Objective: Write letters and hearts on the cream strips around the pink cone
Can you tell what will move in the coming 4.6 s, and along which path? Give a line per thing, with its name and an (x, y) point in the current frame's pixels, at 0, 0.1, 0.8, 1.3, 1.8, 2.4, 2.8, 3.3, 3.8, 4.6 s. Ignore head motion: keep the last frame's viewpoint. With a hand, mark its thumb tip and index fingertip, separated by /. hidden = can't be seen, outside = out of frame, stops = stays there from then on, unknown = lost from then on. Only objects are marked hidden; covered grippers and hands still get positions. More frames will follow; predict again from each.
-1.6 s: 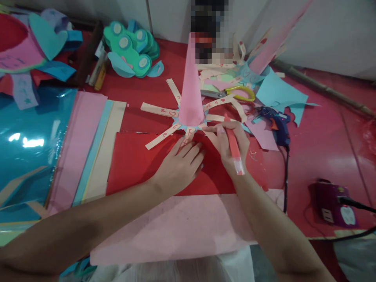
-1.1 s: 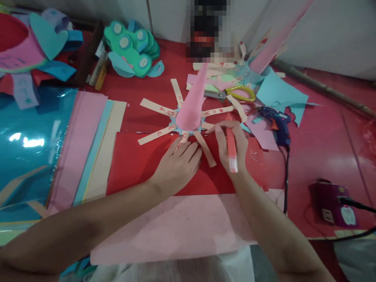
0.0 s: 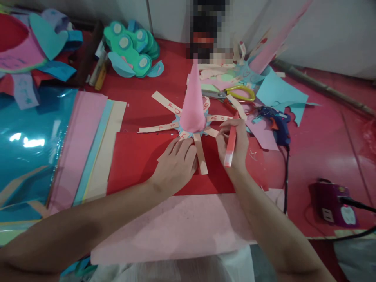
red marker pen: (231, 143) (232, 143) (260, 154) (240, 139) (232, 140) (230, 141) (230, 140) (231, 140) stops
left hand: (194, 155)/(194, 151) (194, 154)/(195, 148) (191, 156)/(198, 141) (192, 156)/(196, 144) (195, 157)/(198, 152) (196, 159)/(197, 156) (196, 159)/(198, 155) (196, 159)/(198, 155) (208, 173)/(205, 167) (202, 170)/(203, 167)
right hand: (219, 134)/(221, 128) (220, 134)/(224, 127) (250, 141)/(251, 135) (225, 121)/(213, 132) (211, 127)/(217, 140) (205, 131)/(212, 141) (205, 131)/(211, 143) (207, 131)/(214, 142) (208, 131)/(217, 147) (206, 133)/(215, 147)

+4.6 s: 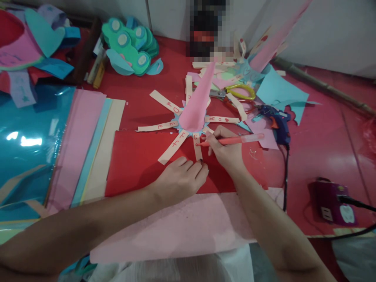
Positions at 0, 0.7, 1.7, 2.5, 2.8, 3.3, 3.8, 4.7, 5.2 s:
red marker pen: (233, 140) (233, 140) (221, 141) (225, 142) (228, 143) (236, 146) (237, 146) (233, 138) (229, 143)
left hand: (201, 169)/(202, 166) (201, 169)/(203, 166) (202, 168)/(202, 168) (199, 168)/(202, 167) (201, 167)/(199, 171) (202, 166)/(207, 158) (199, 159)/(201, 150) (197, 156)/(194, 138) (195, 156)/(195, 138)
right hand: (206, 132)/(214, 146) (207, 133)/(217, 147) (216, 130)/(213, 120) (219, 127)/(218, 125) (220, 124)/(219, 123) (219, 132)/(221, 128) (231, 133)/(226, 131) (222, 125)/(226, 123) (216, 129)/(219, 127)

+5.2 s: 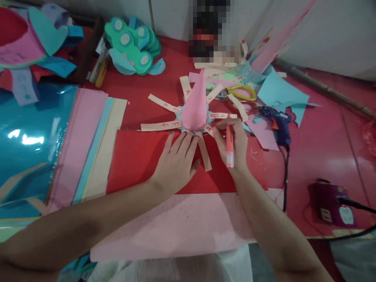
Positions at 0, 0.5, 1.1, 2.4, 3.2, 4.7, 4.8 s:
red marker pen: (230, 143) (231, 143) (244, 147) (237, 141) (231, 143) (233, 140) (234, 140)
left hand: (196, 156)/(196, 138) (198, 157)/(196, 139) (197, 158)/(198, 144) (199, 158)/(203, 151) (198, 157)/(198, 146) (196, 159)/(197, 143) (196, 159)/(197, 143)
right hand: (217, 129)/(220, 128) (221, 131)/(221, 128) (226, 129)/(208, 145) (213, 125)/(204, 137) (204, 132)/(211, 143) (207, 135)/(215, 149) (206, 137)/(217, 150)

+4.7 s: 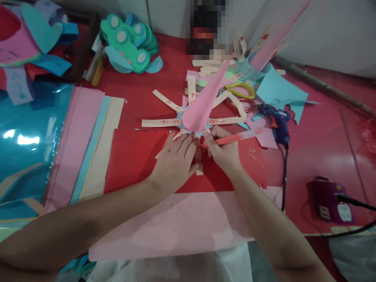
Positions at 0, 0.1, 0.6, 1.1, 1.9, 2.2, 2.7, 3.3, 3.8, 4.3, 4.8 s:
pink paper cone with cream strips: (196, 116) (196, 116) (196, 116) (196, 115) (196, 113) (193, 113) (191, 112) (195, 109) stops
red marker pen: (231, 139) (232, 138) (233, 137) (236, 138) (217, 144) (217, 147) (215, 151) (241, 141) (244, 141) (255, 142) (236, 141)
left hand: (195, 158)/(195, 142) (195, 158)/(195, 142) (195, 158)/(195, 142) (195, 158)/(197, 141) (195, 157)/(198, 139) (195, 156)/(199, 139) (193, 152)/(196, 136) (195, 153)/(195, 138) (196, 153)/(195, 137) (196, 151)/(197, 132) (194, 151)/(193, 132)
right hand: (205, 133)/(213, 148) (204, 135)/(215, 149) (207, 136)/(217, 149) (210, 133)/(220, 148) (204, 134)/(213, 118) (203, 139)/(209, 124) (204, 140)/(207, 128) (232, 120)/(230, 118) (237, 119)/(231, 119) (251, 117)/(243, 114) (217, 124)/(205, 143)

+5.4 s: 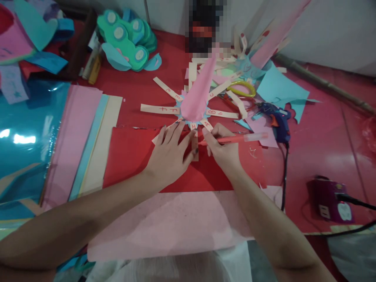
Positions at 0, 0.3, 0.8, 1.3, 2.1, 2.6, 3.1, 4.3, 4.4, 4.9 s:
right hand: (203, 127)/(214, 143) (200, 131)/(211, 147) (200, 131)/(210, 146) (198, 132)/(210, 147) (204, 131)/(213, 146) (212, 124)/(217, 141) (213, 122)/(220, 138) (211, 122)/(218, 139) stops

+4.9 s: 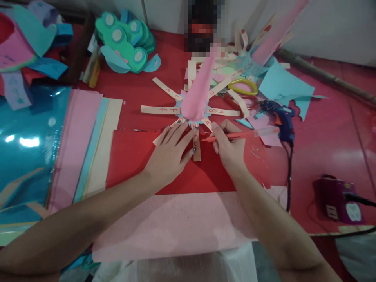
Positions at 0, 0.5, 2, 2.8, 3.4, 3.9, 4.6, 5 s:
right hand: (212, 122)/(219, 140) (206, 126)/(216, 144) (206, 131)/(214, 146) stops

